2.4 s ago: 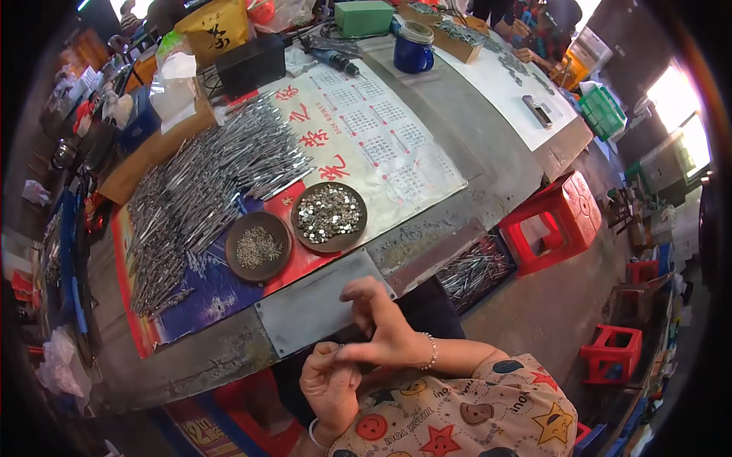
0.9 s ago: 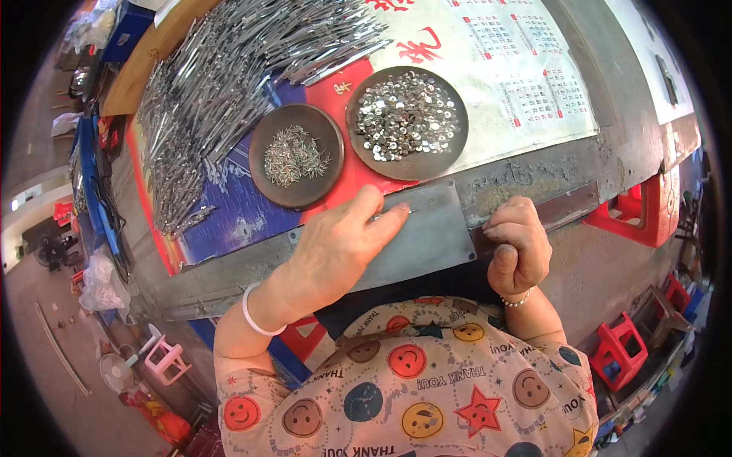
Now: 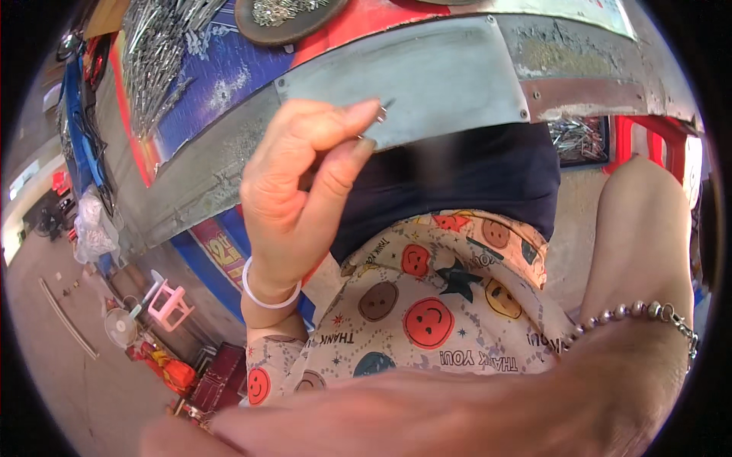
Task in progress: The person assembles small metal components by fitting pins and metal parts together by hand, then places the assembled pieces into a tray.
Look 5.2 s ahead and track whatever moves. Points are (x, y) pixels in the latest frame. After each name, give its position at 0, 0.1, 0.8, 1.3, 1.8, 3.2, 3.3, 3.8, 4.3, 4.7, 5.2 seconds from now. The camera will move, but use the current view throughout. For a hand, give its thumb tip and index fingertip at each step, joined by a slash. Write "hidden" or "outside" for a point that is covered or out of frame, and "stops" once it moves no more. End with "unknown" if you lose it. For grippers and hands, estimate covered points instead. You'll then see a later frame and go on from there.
slim metal rod assembly with a small shiny end piece: (369, 126) (342, 127) (443, 45) (386, 69) (428, 58) (407, 181) (398, 186) (403, 180) (398, 170) (375, 183) (383, 179)
left hand: (359, 146)/(363, 111) (337, 145)/(337, 114) (416, 73)/(437, 49) (348, 96)/(382, 64) (398, 82)/(425, 58) (413, 204)/(398, 171) (404, 212)/(390, 180) (404, 198)/(392, 166) (394, 188)/(381, 162) (376, 201)/(363, 178) (387, 201)/(379, 180)
right hand: outside/(327, 430) (277, 449)/(286, 415) (402, 217)/(404, 211) (401, 180)/(385, 165) (397, 187)/(390, 177) (401, 185)/(422, 150) (388, 183)/(413, 157) (425, 138)/(410, 143) (397, 170)/(404, 162) (382, 192)/(395, 179) (377, 203)/(398, 180)

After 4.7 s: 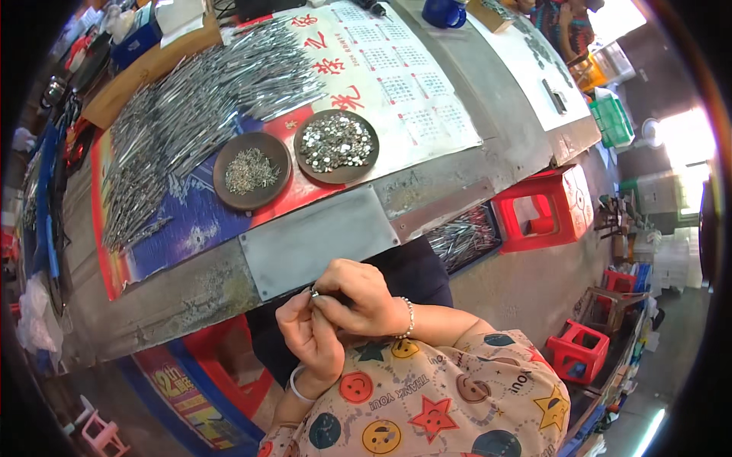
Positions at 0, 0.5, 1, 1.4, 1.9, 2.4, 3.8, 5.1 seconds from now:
slim metal rod assembly with a small shiny end piece: (313, 296) (318, 293) (311, 300) (333, 297) (324, 293) (318, 294) (313, 295) (337, 312)
left hand: (314, 310)/(305, 294) (322, 308)/(315, 295) (313, 312)/(307, 297) (334, 314)/(326, 304) (328, 305)/(320, 301) (320, 309)/(307, 289) (307, 296)/(313, 270) (329, 307)/(344, 297)
right hand: (319, 300)/(326, 290) (317, 306)/(327, 293) (319, 302)/(321, 293) (333, 292)/(336, 292) (322, 292)/(332, 288) (322, 298)/(325, 287) (335, 265)/(332, 273) (341, 284)/(347, 283)

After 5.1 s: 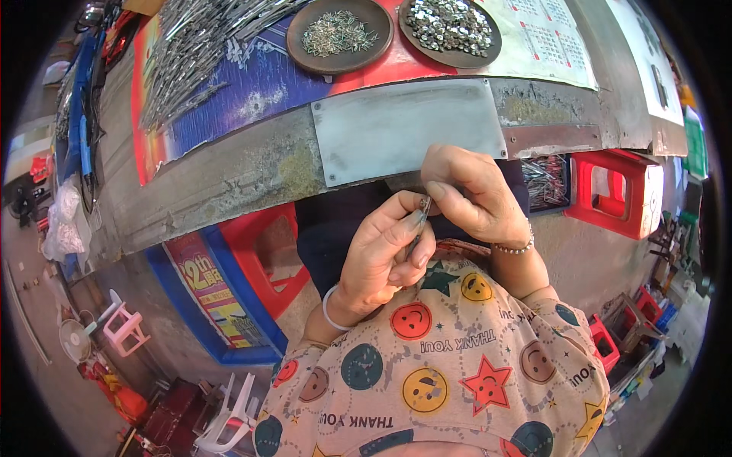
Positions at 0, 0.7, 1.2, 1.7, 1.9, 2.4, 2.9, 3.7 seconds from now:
slim metal rod assembly with a small shiny end piece: (419, 222) (412, 206) (392, 198) (393, 194) (393, 193) (394, 189) (384, 197) (386, 189)
left hand: (410, 213)/(431, 205) (403, 197)/(422, 196) (382, 207)/(386, 195) (397, 207)/(396, 196) (391, 212)/(392, 192) (392, 210)/(391, 193) (386, 210)/(385, 190) (386, 215)/(385, 190)
right hand: (433, 187)/(440, 188) (421, 174)/(425, 175) (392, 212)/(410, 193) (400, 191)/(410, 193) (398, 197)/(415, 196) (393, 201)/(407, 197) (387, 194)/(400, 186) (386, 204)/(404, 191)

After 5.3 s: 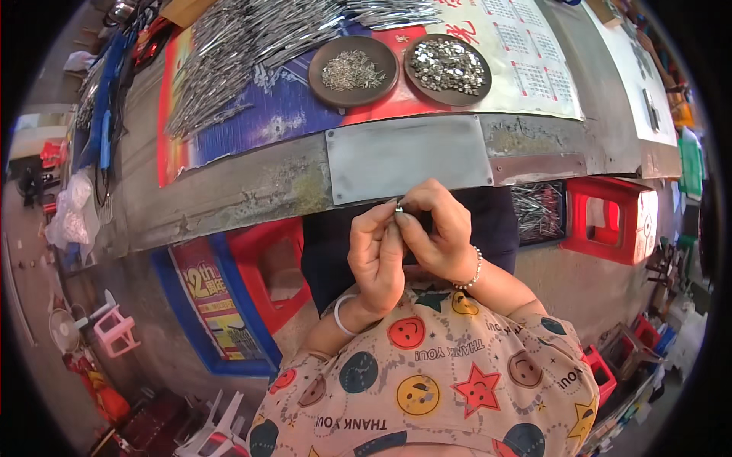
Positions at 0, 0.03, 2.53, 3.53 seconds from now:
slim metal rod assembly with a small shiny end piece: (398, 213) (395, 214) hidden (381, 221)
left hand: (388, 231)/(384, 207) (387, 230)/(383, 207) (321, 235)/(306, 209) (377, 242)/(373, 201)
right hand: (398, 217)/(405, 210) (396, 216)/(403, 210) (380, 165)/(384, 137) (387, 210)/(386, 212)

